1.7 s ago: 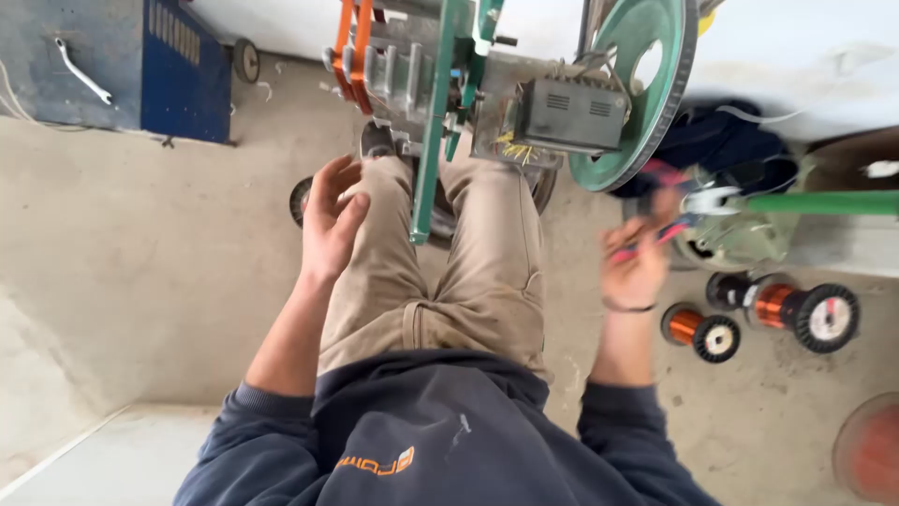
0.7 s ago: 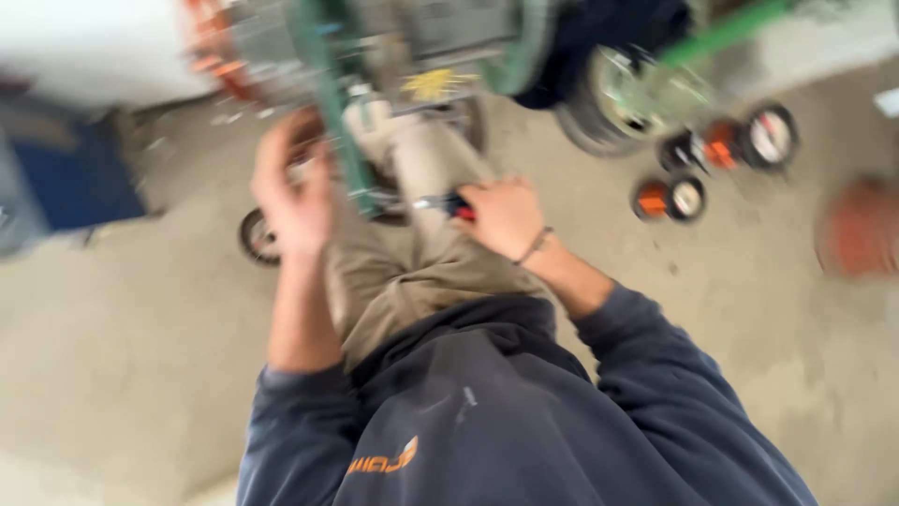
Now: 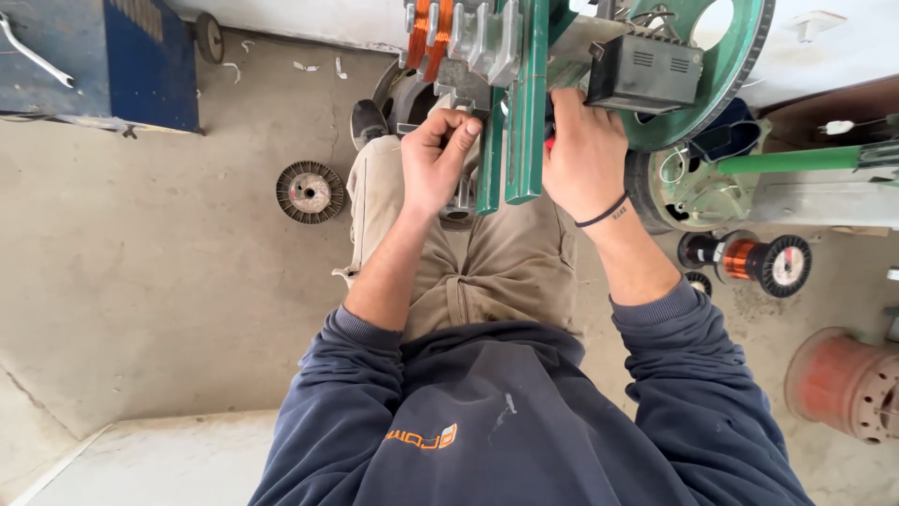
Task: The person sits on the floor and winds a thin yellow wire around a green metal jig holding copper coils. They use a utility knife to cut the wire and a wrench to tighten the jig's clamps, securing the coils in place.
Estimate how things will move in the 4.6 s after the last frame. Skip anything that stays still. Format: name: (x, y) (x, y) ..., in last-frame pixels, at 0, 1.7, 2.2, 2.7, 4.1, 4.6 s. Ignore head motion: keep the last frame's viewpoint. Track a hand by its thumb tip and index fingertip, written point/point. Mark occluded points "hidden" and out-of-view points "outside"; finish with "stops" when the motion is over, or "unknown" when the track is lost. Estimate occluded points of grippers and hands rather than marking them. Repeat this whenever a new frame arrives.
red and blue handled pliers: (549, 138) (418, 252) (438, 285) (402, 238) (599, 59) (616, 84)
green winding jig with copper coils: (506, 63) (243, 23) stops
right hand: (533, 131)/(551, 109) (425, 251)/(405, 231) (431, 296)/(440, 260) (409, 244)/(394, 216) (610, 32)/(611, 35) (599, 74)/(609, 69)

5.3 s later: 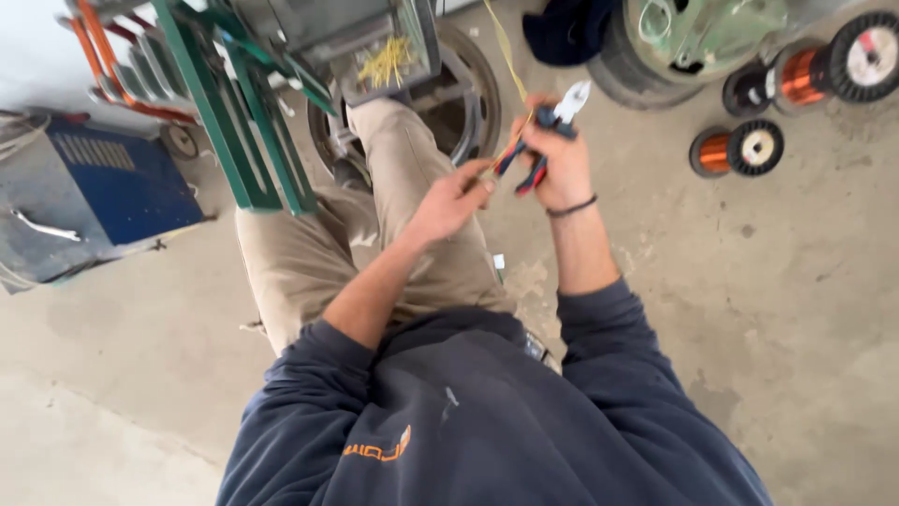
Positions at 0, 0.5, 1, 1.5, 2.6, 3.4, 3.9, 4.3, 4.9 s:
red and blue handled pliers: (551, 129) (568, 98) (475, 227) (460, 215) (508, 201) (507, 256) (538, 263) (511, 182) (513, 184)
thin yellow wire: (513, 77) (488, 147) (440, 190) (444, 191) (498, 157) (477, 186) (463, 164) (485, 158) (481, 159)
left hand: (491, 191)/(496, 167) (428, 217)/(447, 217) (435, 207)/(445, 178) (442, 227)/(449, 190) (467, 231)/(470, 210) (469, 147)/(484, 163) (448, 144)/(464, 157) (492, 175)/(500, 191) (492, 182)/(502, 192)
right hand: (528, 126)/(533, 99) (566, 77)/(568, 76) (470, 237)/(464, 216) (467, 229)/(445, 202) (486, 211)/(497, 202) (489, 262)/(499, 249) (523, 272)/(532, 262) (513, 202)/(495, 176) (523, 201)/(497, 178)

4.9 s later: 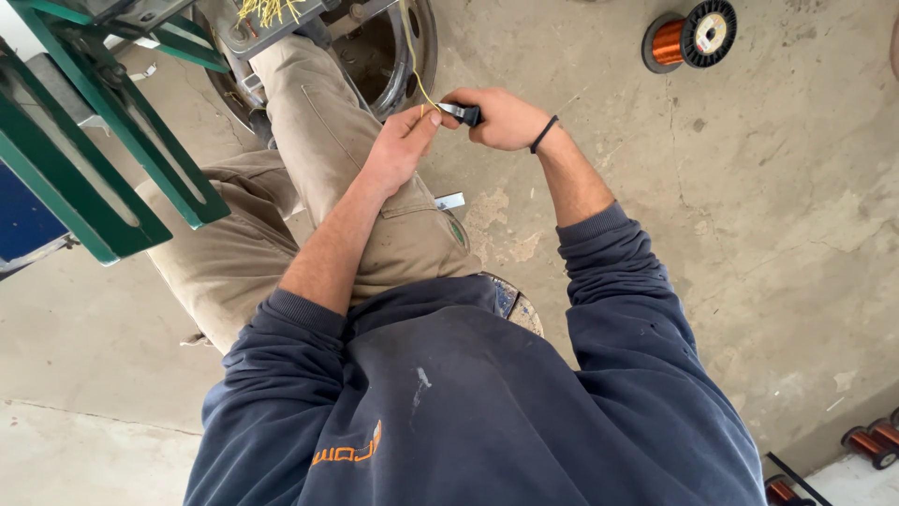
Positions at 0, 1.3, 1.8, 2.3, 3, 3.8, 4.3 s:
red and blue handled pliers: (464, 114) (455, 93) hidden hidden hidden hidden hidden
thin yellow wire: (420, 87) (380, 144) (385, 192) (366, 202) (340, 216) (336, 193) (320, 182)
left hand: (437, 115)/(452, 125) (386, 142)/(386, 128) (396, 179)/(402, 139) (360, 195)/(364, 173) (340, 213)/(318, 164) (319, 206)/(313, 205) (315, 198)/(327, 203)
right hand: (477, 133)/(444, 108) (458, 113)/(460, 85) unknown

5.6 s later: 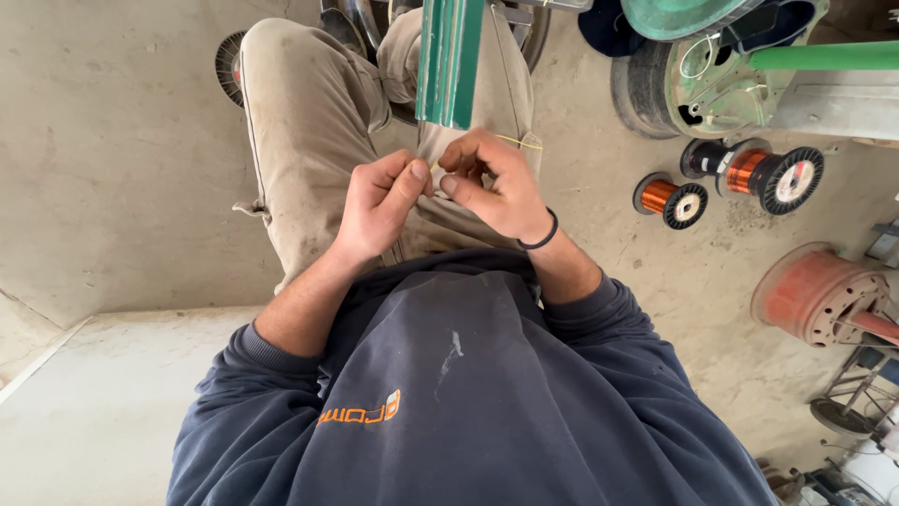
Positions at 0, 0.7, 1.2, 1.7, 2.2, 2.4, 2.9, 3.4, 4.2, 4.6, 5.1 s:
thin yellow wire: (434, 169) (440, 166) (438, 173) (442, 176) (440, 178) (440, 177) (439, 176) (444, 174) (541, 105) (510, 254) (408, 420)
thin yellow wire piece: hidden hidden hidden hidden hidden hidden hidden hidden (346, 179) (372, 276) (428, 481)
left hand: (421, 165)/(427, 188) (432, 169)/(429, 166) (429, 183)/(431, 171) (434, 186)/(436, 172) (429, 180)/(426, 172) (431, 179)/(425, 171) (430, 176)/(429, 168) (427, 187)/(425, 180) (347, 212)/(347, 196) (473, 255)/(459, 249) outside/(353, 429)
right hand: (449, 181)/(452, 166) (447, 170)/(450, 168) (446, 182)/(454, 178) (448, 185)/(455, 179) (454, 181)/(455, 176) (452, 179)/(453, 175) (449, 180)/(452, 173) (462, 165)/(465, 163) (580, 111)/(581, 111) (554, 253)/(562, 252) (637, 439)/(660, 434)

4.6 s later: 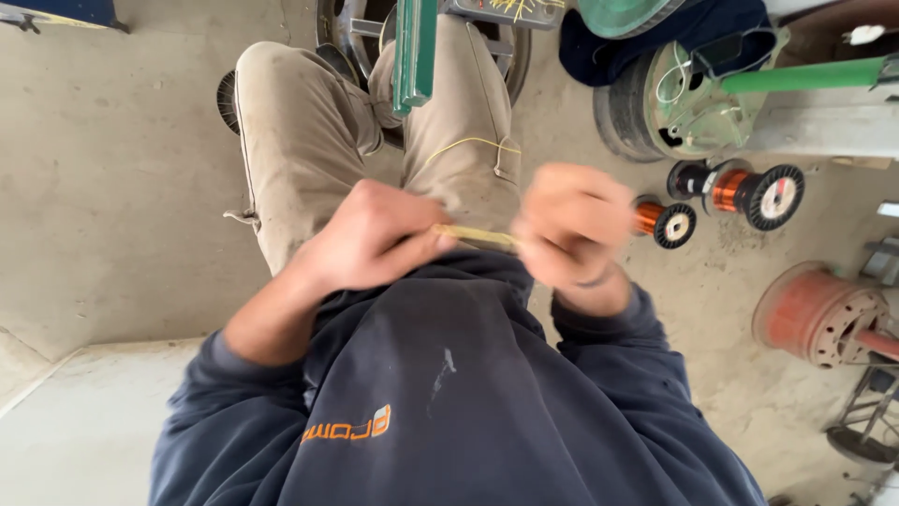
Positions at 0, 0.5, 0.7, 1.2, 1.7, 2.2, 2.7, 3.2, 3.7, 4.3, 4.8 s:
thin yellow wire: (480, 236) (377, 386) (349, 242) (395, 64) outside outside outside outside outside outside outside
thin yellow wire piece: (356, 282) (418, 471) (368, 303) stops
left hand: (446, 240)/(433, 237) (263, 481)/(326, 402) (308, 252)/(371, 216) (194, 114)/(243, 144) outside outside outside outside outside outside outside
right hand: (523, 232)/(529, 229) (609, 393)/(626, 380) (369, 282)/(357, 172) (416, 62)/(429, 72) outside outside outside outside outside outside outside

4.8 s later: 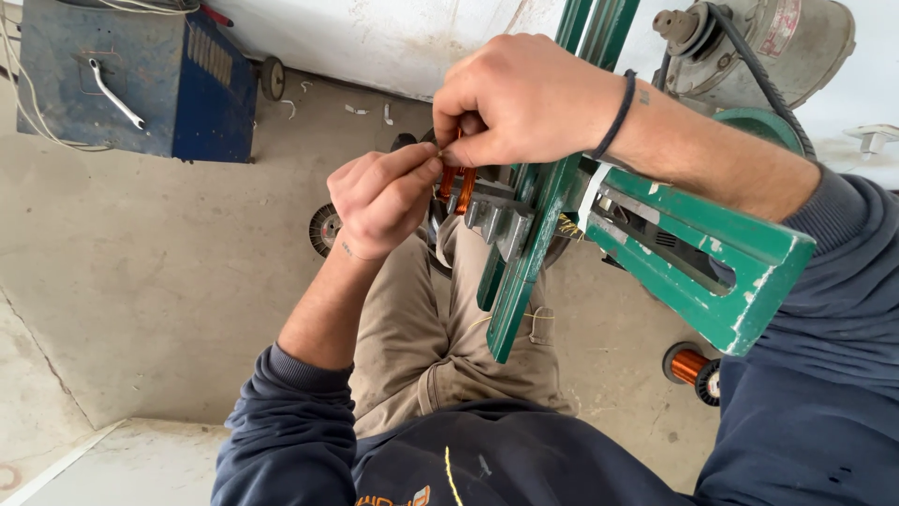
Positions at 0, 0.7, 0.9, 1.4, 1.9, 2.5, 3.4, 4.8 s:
thin yellow wire: (444, 150) (456, 153) (444, 157) (417, 167) (441, 143) (447, 144) (427, 187) (427, 187)
thin yellow wire piece: (452, 477) (452, 477) (452, 477) (452, 477) (452, 477) (452, 477) hidden (410, 109)
left hand: (434, 160)/(433, 164) (437, 149)/(415, 122) (453, 160)/(435, 135) (434, 166)/(427, 155) (427, 156)/(426, 146) (432, 192)/(435, 189) outside (430, 121)/(425, 128)
right hand: (460, 153)/(454, 139) (485, 162)/(491, 155) (465, 157)/(477, 143) (458, 146)/(460, 135) (460, 141)/(447, 128) (461, 126)/(470, 116) unknown

